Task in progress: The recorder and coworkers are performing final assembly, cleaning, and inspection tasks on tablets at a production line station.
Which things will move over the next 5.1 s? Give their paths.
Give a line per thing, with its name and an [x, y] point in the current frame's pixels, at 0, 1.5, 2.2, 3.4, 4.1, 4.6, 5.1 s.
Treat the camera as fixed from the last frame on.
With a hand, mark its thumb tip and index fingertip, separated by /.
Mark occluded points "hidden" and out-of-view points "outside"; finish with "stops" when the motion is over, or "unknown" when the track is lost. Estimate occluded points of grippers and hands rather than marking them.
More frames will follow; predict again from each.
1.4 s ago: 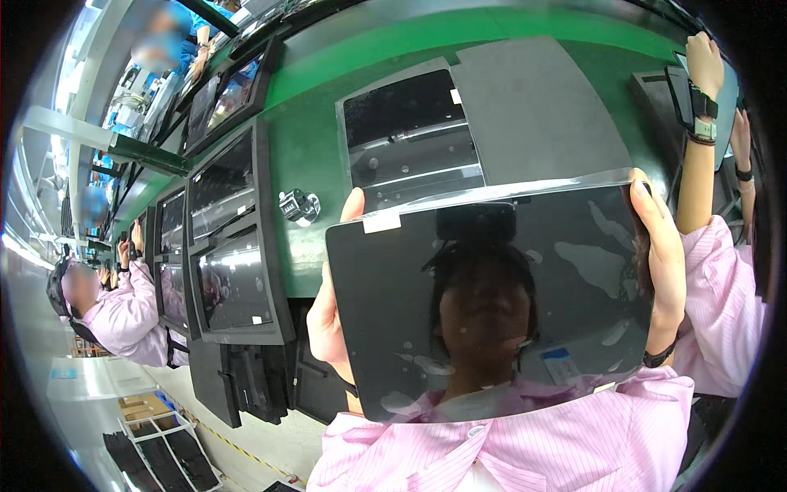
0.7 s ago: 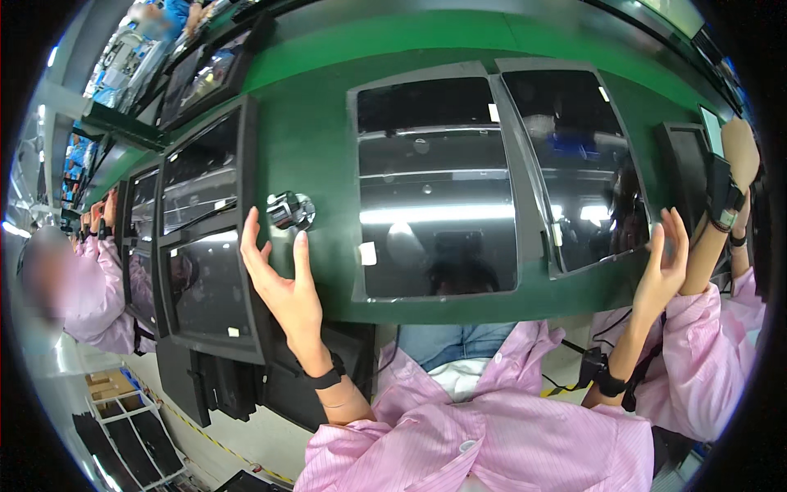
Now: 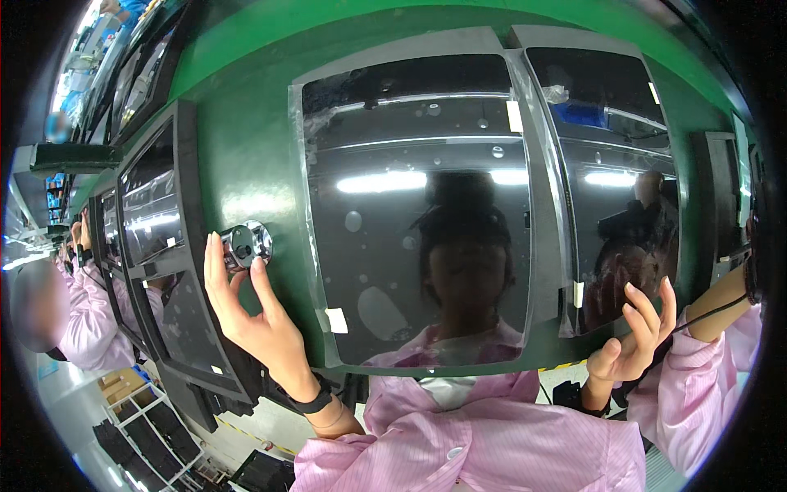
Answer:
black tablet with protective film: [611, 184] outside outside stops
black two-slot foam tray: [166, 261] [166, 261] [166, 261] [370, 286] [409, 198] [455, 244] [462, 223]
black tablet with white tabs: [191, 326] [191, 326] [191, 326] [342, 373] [356, 317] [352, 336] [403, 308]
black tablet with white tabs: [150, 197] [150, 197] [150, 197] [312, 233] [418, 121] [563, 260] [623, 284]
small shiny metal stamp: [245, 245] [245, 245] [245, 245] [164, 288] [177, 257] stops
left hand: [252, 263]/[214, 238] [404, 279]/[358, 239] [210, 377]/[203, 402] [420, 425]/[348, 373] [389, 383]/[325, 362] [306, 371]/[261, 337] [336, 214]/[337, 166]
right hand: [612, 339]/[632, 303] [480, 15]/outside [284, 248]/[202, 169] [183, 297]/[133, 275] [514, 57]/[530, 5] [653, 260]/[669, 236] [641, 312]/[660, 284]

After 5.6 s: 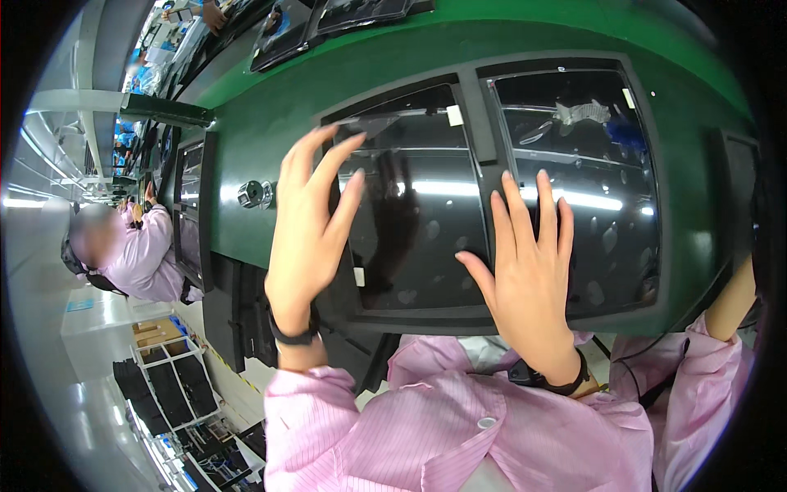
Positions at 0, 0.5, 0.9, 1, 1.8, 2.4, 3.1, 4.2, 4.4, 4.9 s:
black tablet with white tabs: [412, 203] [374, 232] [404, 243] [428, 247] [513, 227] [521, 203] [512, 202] [510, 199] [506, 202] [520, 199]
left hand: [354, 182]/[355, 145] [347, 262]/[335, 225] [366, 342]/[342, 262] [375, 373]/[386, 298] [419, 355]/[466, 314] [450, 347]/[425, 283] [462, 336]/[430, 266] [447, 325]/[417, 263] [460, 335]/[420, 268] [468, 343]/[416, 266]
right hand: [468, 261]/[502, 207] [442, 236]/[467, 219] [552, 235]/[536, 197] [582, 235]/[567, 197] [603, 231]/[586, 207] [597, 228]/[588, 205] [595, 221]/[589, 204] [595, 218]/[591, 202] [594, 215]/[588, 201] [615, 197]/[605, 185]

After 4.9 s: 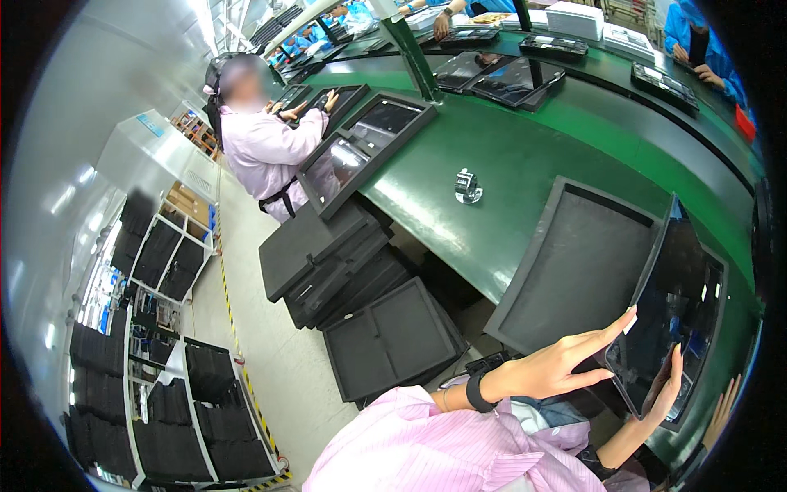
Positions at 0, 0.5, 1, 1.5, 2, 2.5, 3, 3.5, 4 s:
black tablet with white tabs: [658, 314] [654, 313] [650, 308] [649, 309] [656, 319] [657, 310] [662, 301] [666, 317] [641, 346]
left hand: [603, 380]/[626, 309] [589, 379]/[616, 319] [580, 353]/[605, 320] [591, 326]/[597, 239] [605, 253]/[125, 101] [462, 334]/[147, 38] [575, 372]/[605, 331] [562, 395]/[595, 368] [606, 282]/[612, 288]
right hand: [679, 356]/[676, 347] [673, 358]/[671, 349] [669, 354]/[670, 340] [676, 347]/[674, 334] [664, 355]/[681, 339] [672, 353]/[673, 340] [681, 344]/[676, 323] [687, 365]/[685, 343] [670, 393]/[674, 364]

